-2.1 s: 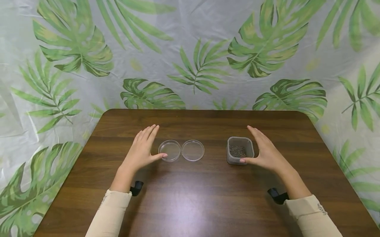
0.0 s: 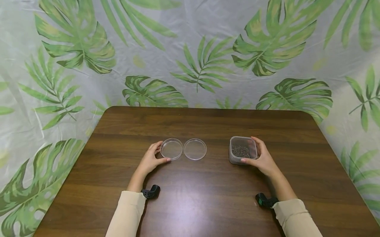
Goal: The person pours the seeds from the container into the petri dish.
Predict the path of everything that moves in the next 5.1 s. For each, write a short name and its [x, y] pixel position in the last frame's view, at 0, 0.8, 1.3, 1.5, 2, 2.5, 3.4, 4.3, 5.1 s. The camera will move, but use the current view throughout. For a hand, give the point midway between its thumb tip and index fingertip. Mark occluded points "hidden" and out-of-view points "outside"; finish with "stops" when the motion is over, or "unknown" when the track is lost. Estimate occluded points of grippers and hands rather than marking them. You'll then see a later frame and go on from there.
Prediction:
square clear plastic seed container: [243, 150] [234, 144] [222, 140] [217, 139] [207, 137] [199, 136] [189, 135] [184, 137] [182, 137]
right hand: [249, 147] [240, 141] [228, 138] [222, 137] [211, 135] [203, 134] [192, 135] [187, 137] [184, 137]

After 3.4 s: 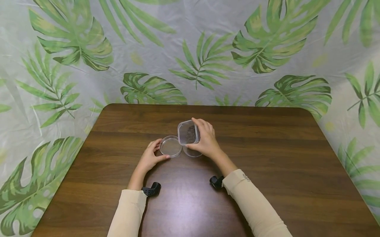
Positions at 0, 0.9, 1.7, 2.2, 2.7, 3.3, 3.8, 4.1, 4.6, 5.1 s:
right hand: [192, 132] [186, 135] [183, 135] stops

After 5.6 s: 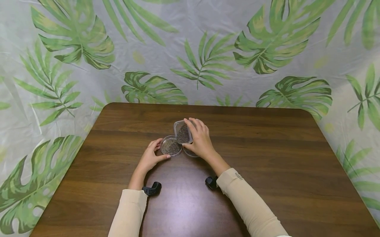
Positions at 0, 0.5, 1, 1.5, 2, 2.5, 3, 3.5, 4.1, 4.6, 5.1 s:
square clear plastic seed container: [184, 132] [186, 130] [188, 130] [192, 129] [198, 128] [208, 127] [218, 127] [230, 128] [240, 130] [244, 133] [245, 133]
right hand: [186, 133] [190, 130] [192, 129] [197, 127] [204, 125] [214, 125] [224, 125] [235, 126] [246, 128] [250, 131] [252, 132]

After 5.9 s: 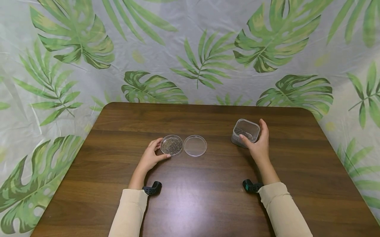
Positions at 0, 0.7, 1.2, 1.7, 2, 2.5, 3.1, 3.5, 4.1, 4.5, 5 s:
right hand: [252, 128] [238, 128] [225, 131] [214, 135] [210, 138] [204, 142] [200, 145] [200, 145] [199, 144] [199, 143] [195, 141]

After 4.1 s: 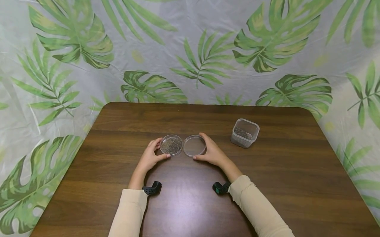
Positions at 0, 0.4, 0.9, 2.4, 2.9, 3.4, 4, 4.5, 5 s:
clear round petri dish lid: [194, 145] [194, 145] [192, 144] [185, 140] [183, 141] [181, 141] [178, 142] [175, 143] [174, 143]
right hand: [199, 144] [198, 143] [195, 141] [186, 139] [184, 140] [183, 139] [181, 141] [180, 143] [178, 144]

